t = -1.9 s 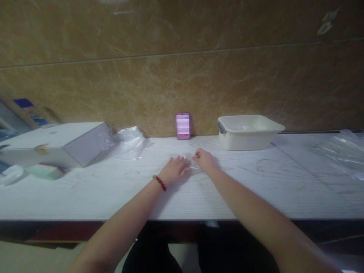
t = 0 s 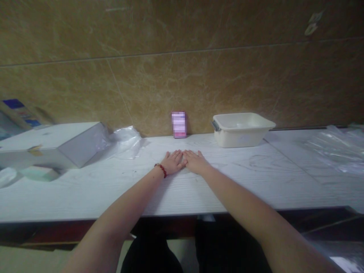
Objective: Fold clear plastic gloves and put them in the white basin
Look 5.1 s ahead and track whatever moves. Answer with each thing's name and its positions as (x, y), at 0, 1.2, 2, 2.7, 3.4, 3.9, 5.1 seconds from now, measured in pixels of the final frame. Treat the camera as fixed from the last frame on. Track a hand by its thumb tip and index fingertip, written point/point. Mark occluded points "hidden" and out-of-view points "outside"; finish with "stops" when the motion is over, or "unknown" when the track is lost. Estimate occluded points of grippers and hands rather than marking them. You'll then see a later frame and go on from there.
clear plastic glove: (185, 167) (182, 163) (183, 162) (185, 162) (183, 161) (186, 151) (182, 160)
left hand: (185, 163)/(183, 153) (166, 176)/(171, 154) (175, 162)/(176, 154) (182, 171)/(184, 161) (182, 170)/(187, 161) (176, 151)/(183, 150) (175, 156)/(178, 150)
right hand: (185, 160)/(183, 152) (197, 171)/(191, 153) (198, 169)/(197, 170) (196, 168)/(196, 169) (194, 166)/(192, 165) (202, 143)/(201, 138) (189, 155)/(189, 155)

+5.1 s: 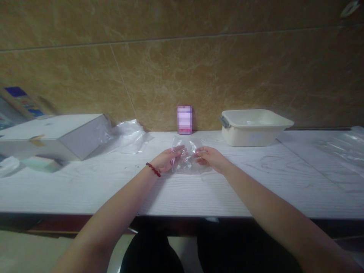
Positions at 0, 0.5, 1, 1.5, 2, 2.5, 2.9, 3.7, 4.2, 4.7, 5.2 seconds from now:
clear plastic glove: (188, 157) (190, 159) (190, 161) (189, 161) (189, 160) (189, 158) (189, 155) (191, 157) (191, 157) (188, 147) (189, 149)
left hand: (181, 153)/(184, 147) (183, 155)/(187, 150) (183, 157)/(188, 151) (183, 154)/(188, 152) (179, 149)/(185, 147) (181, 156)/(185, 147) (180, 154)/(184, 149) (177, 147)/(182, 143) (181, 151)/(184, 147) (181, 150)/(179, 141) (182, 152)/(181, 142)
right hand: (196, 153)/(196, 152) (200, 149)/(203, 144) (198, 150)/(198, 150) (198, 149)/(201, 150) (199, 148)/(198, 150) (196, 155)/(197, 154) (198, 153)/(196, 150) (204, 153)/(204, 151) (204, 153)/(204, 153) (198, 150)/(199, 147) (199, 154)/(203, 148)

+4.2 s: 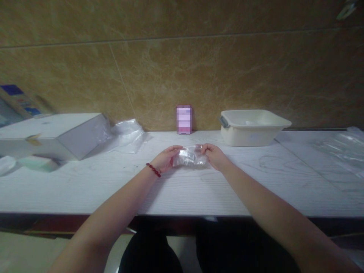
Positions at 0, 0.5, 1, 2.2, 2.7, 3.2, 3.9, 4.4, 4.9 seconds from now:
clear plastic glove: (190, 156) (187, 147) (189, 148) (192, 161) (186, 164) (184, 164) (184, 164) hidden hidden
left hand: (181, 151)/(183, 146) (180, 150)/(179, 141) (182, 152)/(180, 142) (182, 162)/(181, 154) (187, 167)/(192, 158) (185, 167)/(189, 160) (182, 167)/(184, 158) (195, 165)/(200, 157) (191, 163)/(193, 155)
right hand: (203, 153)/(203, 153) (197, 150)/(198, 146) (198, 154)/(202, 147) (203, 155)/(204, 152) (187, 163)/(186, 154) (186, 167)/(186, 158) (186, 167)/(187, 157) (190, 173)/(186, 161) (190, 167)/(188, 157)

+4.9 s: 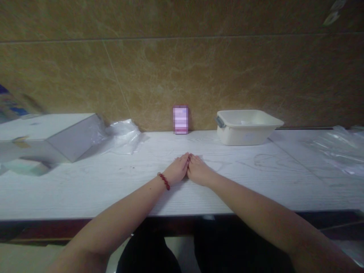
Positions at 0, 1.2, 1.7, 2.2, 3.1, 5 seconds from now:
left hand: (188, 163)/(190, 154) (180, 176)/(180, 159) (173, 158)/(172, 159) (173, 159)/(172, 162) (180, 157)/(181, 153) (184, 157)/(186, 151)
right hand: (187, 167)/(185, 157) (192, 170)/(195, 155) (195, 157)/(199, 152) (200, 155)/(199, 153) (193, 155)/(194, 155) unknown

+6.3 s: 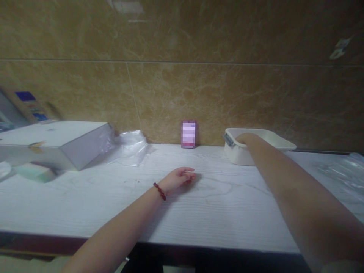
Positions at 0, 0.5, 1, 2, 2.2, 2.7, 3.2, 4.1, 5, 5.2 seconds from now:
clear plastic glove: hidden hidden hidden (129, 147) (130, 147) (130, 148) (132, 147) (192, 174) stops
left hand: (192, 175)/(194, 171) (187, 171)/(189, 167) (185, 168)/(186, 164) (135, 155)/(132, 155) (133, 156)/(131, 156) (132, 158)/(130, 159) (131, 146)/(132, 146) (186, 166)/(183, 170) (177, 158)/(176, 162) (176, 158)/(175, 163)

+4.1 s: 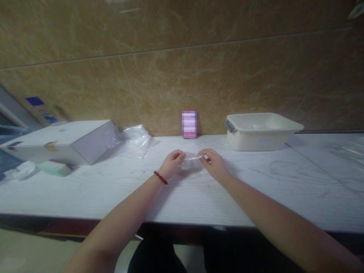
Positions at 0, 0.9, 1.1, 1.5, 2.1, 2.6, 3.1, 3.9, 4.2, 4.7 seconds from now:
clear plastic glove: (192, 161) (190, 162) (190, 162) (188, 161) (195, 164) (195, 156) (194, 155) (189, 167) (197, 165) (208, 163)
left hand: (186, 154)/(184, 158) (177, 147)/(176, 151) (176, 147)/(175, 152) (178, 147)/(180, 152) (188, 171)/(190, 162) (175, 150)/(174, 150) (175, 142)/(175, 141) (169, 151)/(169, 149) (181, 147)/(178, 147) (177, 166)/(179, 154)
right hand: (201, 157)/(197, 156) (208, 151)/(203, 146) (208, 152)/(202, 150) (193, 173)/(194, 148) (204, 152)/(200, 153) (209, 149)/(206, 150) (212, 142)/(213, 136) (200, 152)/(205, 153) (202, 152)/(204, 154) (214, 142)/(213, 144)

